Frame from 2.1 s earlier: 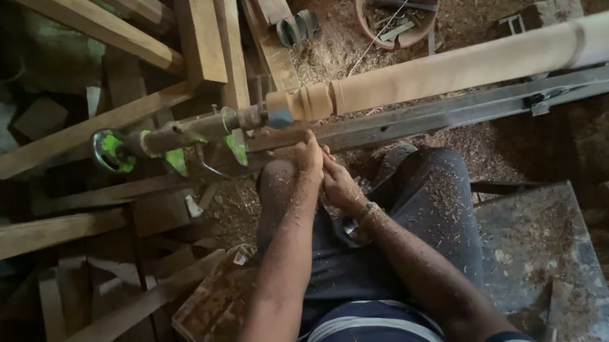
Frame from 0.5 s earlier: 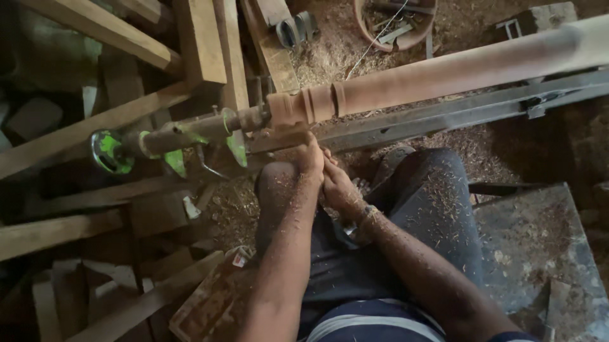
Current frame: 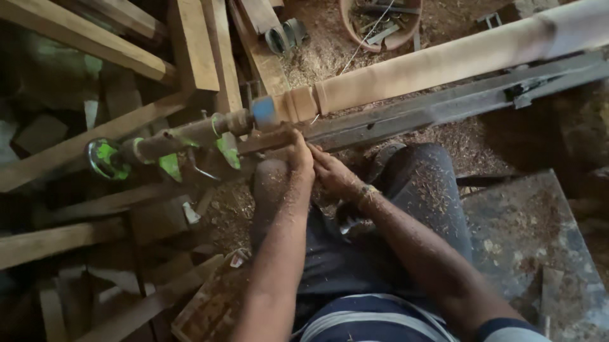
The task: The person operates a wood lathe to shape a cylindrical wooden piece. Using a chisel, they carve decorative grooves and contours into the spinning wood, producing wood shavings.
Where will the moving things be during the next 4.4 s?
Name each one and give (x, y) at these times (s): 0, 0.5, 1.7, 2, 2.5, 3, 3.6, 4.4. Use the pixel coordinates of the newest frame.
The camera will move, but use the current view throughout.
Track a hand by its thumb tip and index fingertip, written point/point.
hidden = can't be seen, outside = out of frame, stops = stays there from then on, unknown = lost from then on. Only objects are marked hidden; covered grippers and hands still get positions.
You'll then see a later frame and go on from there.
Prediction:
pointed dark-bladed chisel: (308, 149) (465, 201) hidden hidden hidden hidden (479, 289) (479, 289)
wooden-handled chisel with metal ferrule: hidden hidden outside (270, 331) hidden hidden (264, 184) (291, 158)
left hand: (294, 129)/(307, 137) (292, 152)/(285, 172) outside (266, 324)/(274, 327) (275, 321)/(284, 328) (226, 336)/outside (261, 167)/(269, 172) (287, 138)/(298, 148)
right hand: (308, 164)/(299, 140) (462, 228)/(470, 220) (376, 159)/(380, 155) (349, 171)/(352, 167) (360, 165)/(361, 162) (378, 178)/(378, 174) (284, 210)/(283, 170) (287, 179)/(293, 153)

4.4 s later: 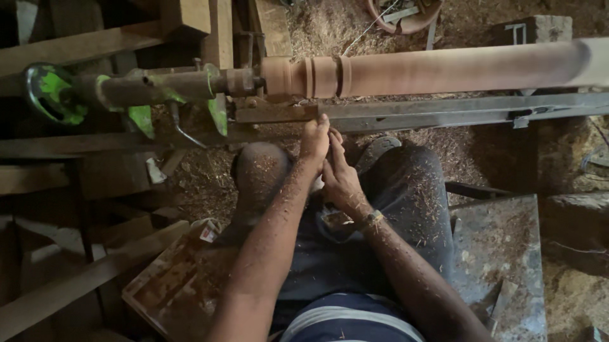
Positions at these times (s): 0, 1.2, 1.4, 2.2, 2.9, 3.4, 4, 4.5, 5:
left hand: (324, 114)/(333, 129) (321, 111)/(328, 124) (321, 111)/(328, 123) (320, 111)/(330, 126) (314, 106)/(327, 121) (314, 105)/(324, 117) (310, 102)/(326, 116) (312, 103)/(324, 117) (317, 105)/(326, 120)
right hand: (325, 163)/(336, 134) (323, 159)/(332, 137) (321, 156)/(331, 133) (323, 159)/(329, 134) (322, 159)/(330, 133) (325, 159)/(327, 133) (321, 154)/(324, 128) (316, 150)/(320, 123) (317, 152)/(327, 126)

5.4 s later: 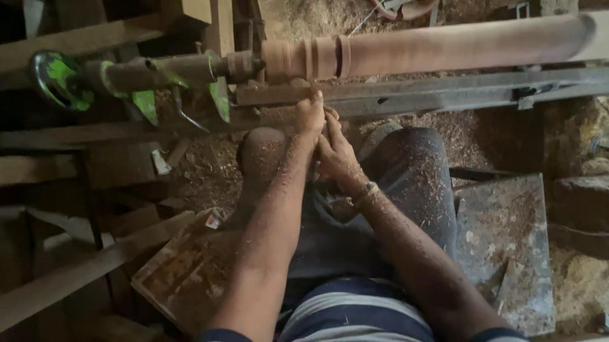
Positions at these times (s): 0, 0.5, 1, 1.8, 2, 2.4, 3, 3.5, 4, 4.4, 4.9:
right hand: (320, 136)/(330, 112) (316, 130)/(324, 103) (316, 135)/(326, 110) (318, 134)/(330, 109) (319, 137)/(330, 112) (319, 148)/(316, 127) (322, 134)/(329, 107) (317, 141)/(311, 108) (320, 133)/(322, 107) (318, 134)/(329, 107) (319, 134)/(328, 106)

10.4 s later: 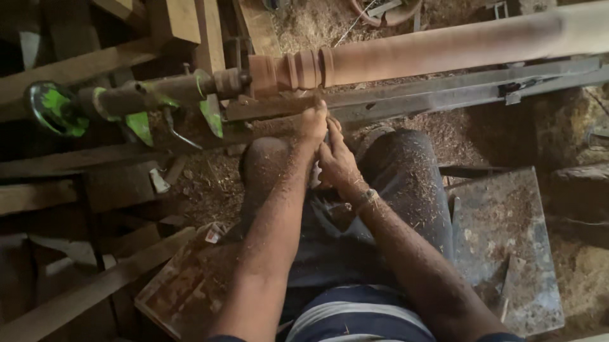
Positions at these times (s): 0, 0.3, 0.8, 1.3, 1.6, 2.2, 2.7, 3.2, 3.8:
right hand: (323, 146)/(331, 123) (320, 135)/(327, 107) (319, 141)/(327, 116) (320, 140)/(329, 115) (316, 140)/(329, 114) (319, 139)/(330, 114) (332, 142)/(339, 117) (325, 141)/(332, 113) (325, 143)/(332, 116)

